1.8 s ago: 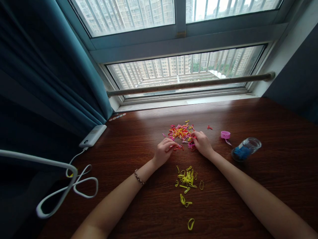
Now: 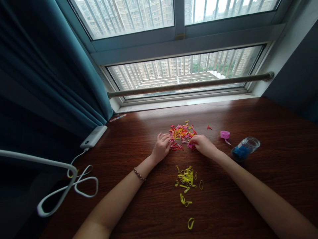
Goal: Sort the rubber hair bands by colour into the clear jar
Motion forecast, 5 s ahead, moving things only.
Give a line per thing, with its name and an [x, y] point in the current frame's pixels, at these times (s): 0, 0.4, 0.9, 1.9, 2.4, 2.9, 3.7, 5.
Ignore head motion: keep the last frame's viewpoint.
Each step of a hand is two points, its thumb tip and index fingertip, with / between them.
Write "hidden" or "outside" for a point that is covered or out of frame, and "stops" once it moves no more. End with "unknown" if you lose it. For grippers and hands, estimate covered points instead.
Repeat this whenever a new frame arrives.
yellow hair band: hidden hidden hidden hidden [189, 137] [180, 156] [185, 161] [185, 161]
left hand: [172, 142]/[174, 140] [169, 140]/[170, 137] [166, 137]/[167, 137] [170, 146]/[179, 142] [169, 140]/[170, 141] [170, 141]/[171, 139] [176, 146]/[179, 140] [167, 138]/[168, 138]
right hand: [194, 143]/[189, 145] [194, 141]/[191, 142] [193, 141]/[193, 143] [193, 144]/[187, 145] [191, 139]/[190, 138] [183, 155]/[182, 157] [195, 138]/[190, 137] [183, 150]/[183, 150]

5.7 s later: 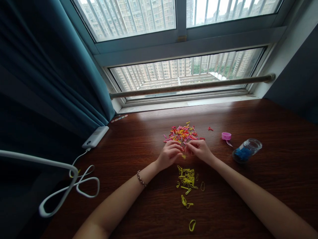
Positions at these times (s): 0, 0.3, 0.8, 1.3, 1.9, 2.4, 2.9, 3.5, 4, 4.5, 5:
yellow hair band: hidden hidden hidden hidden hidden [188, 138] [189, 139] [191, 136] [184, 170] hidden hidden
yellow hair band: hidden hidden hidden hidden hidden hidden hidden [165, 135] [168, 134] [183, 164] hidden
left hand: [183, 155]/[183, 156] [183, 155]/[186, 154] [171, 143]/[176, 141] [170, 140]/[172, 139] [170, 141]/[171, 140] [166, 138]/[167, 138] [170, 141]/[171, 140] [165, 135]/[165, 136] [166, 136]/[166, 137] [180, 158]/[182, 158] [166, 143]/[168, 143]
right hand: [187, 146]/[187, 152] [189, 142]/[185, 141] [187, 144]/[182, 142] [192, 140]/[190, 139] [192, 140]/[189, 139] [192, 140]/[189, 139] [192, 140]/[189, 139] [193, 138]/[191, 137] [190, 170]/[184, 169] [181, 147]/[178, 138] [183, 146]/[179, 139]

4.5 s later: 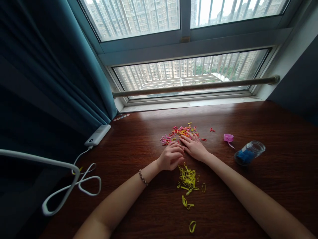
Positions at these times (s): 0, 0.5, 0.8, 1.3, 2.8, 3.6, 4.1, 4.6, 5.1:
yellow hair band: hidden hidden hidden [191, 136] [182, 172] hidden hidden hidden hidden
yellow hair band: hidden hidden hidden hidden [169, 138] [186, 165] hidden hidden hidden
left hand: [182, 158]/[183, 158] [168, 144]/[169, 143] [168, 143]/[169, 143] [168, 141]/[168, 141] [168, 138]/[169, 140] [186, 166]/[187, 167] [178, 147]/[180, 146] [174, 142]/[176, 140] [176, 145]/[178, 142]
right hand: [182, 147]/[180, 138] [184, 147]/[181, 140] [187, 144]/[182, 139] [194, 138]/[190, 138] [186, 172]/[181, 169] [190, 141]/[188, 137] [192, 141]/[189, 133] [193, 141]/[188, 138] [197, 138]/[195, 137]

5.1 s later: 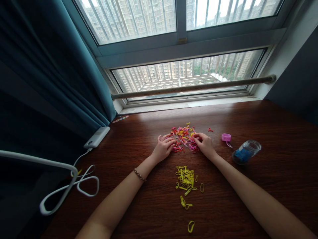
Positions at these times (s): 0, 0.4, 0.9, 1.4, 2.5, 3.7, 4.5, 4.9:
yellow hair band: [192, 135] [194, 135] [196, 135] [186, 169] hidden hidden hidden hidden
yellow hair band: hidden hidden hidden hidden [195, 134] [183, 161] hidden hidden
yellow hair band: hidden hidden hidden hidden hidden [170, 129] [176, 158] [173, 154]
left hand: [174, 145]/[177, 143] [173, 144]/[176, 143] [172, 144]/[175, 143] [167, 139]/[168, 138] [186, 137]/[186, 137] [172, 129]/[171, 128] [176, 157]/[178, 160] [170, 156]/[176, 155]
right hand: [195, 138]/[193, 137] [196, 137]/[193, 136] [196, 136]/[195, 136] [190, 166]/[186, 165] [197, 136]/[197, 137] [184, 161]/[184, 161] [203, 143]/[201, 144] [199, 144]/[200, 145]

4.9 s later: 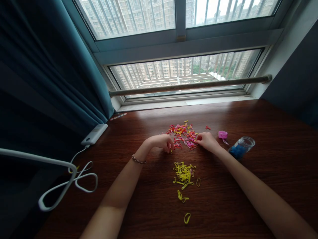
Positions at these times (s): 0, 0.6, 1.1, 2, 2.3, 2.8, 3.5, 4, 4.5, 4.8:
yellow hair band: [171, 151] [173, 148] [183, 163] hidden hidden hidden hidden hidden hidden hidden
left hand: [168, 153]/[173, 152] [170, 153]/[172, 153] [181, 162]/[184, 163] [192, 165]/[193, 165] [191, 166]/[192, 167] [192, 173]/[194, 170] [187, 156]/[188, 155] [169, 134]/[169, 135] [174, 134]/[174, 134] [175, 134]/[177, 135]
right hand: [196, 141]/[197, 142] [196, 141]/[197, 142] [197, 139]/[198, 139] [198, 138]/[196, 139] [198, 140]/[198, 140] [197, 137]/[196, 137] [199, 140]/[195, 135] [191, 144]/[190, 144] [189, 138]/[184, 135] [182, 138]/[178, 133]

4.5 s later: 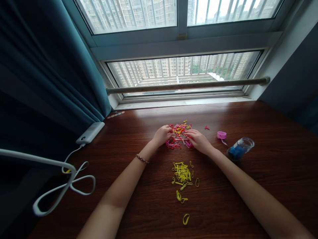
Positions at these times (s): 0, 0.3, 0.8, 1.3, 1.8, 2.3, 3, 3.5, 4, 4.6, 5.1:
yellow hair band: hidden hidden [173, 130] [174, 132] [180, 162] hidden hidden hidden hidden hidden hidden
yellow hair band: hidden hidden hidden hidden [190, 128] [182, 141] [169, 193] stops
yellow hair band: hidden hidden hidden hidden hidden hidden hidden [188, 130] [189, 129] [188, 131] [179, 144]
left hand: [173, 134]/[173, 134] [175, 134]/[176, 134] [173, 130]/[173, 131] [174, 132]/[174, 132] [179, 163]/[181, 163] [175, 133]/[177, 133] [171, 132]/[175, 131] [172, 133]/[176, 133] [170, 130]/[173, 128] [173, 130]/[172, 130] [173, 129]/[172, 129]
right hand: [188, 138]/[184, 135] [182, 138]/[177, 133] [185, 136]/[180, 134] [186, 136]/[181, 135] [192, 130]/[191, 129] [185, 144]/[183, 143] [186, 135]/[183, 131] [188, 132]/[188, 131] [191, 130]/[189, 129] [188, 132]/[189, 132] [182, 146]/[179, 146]

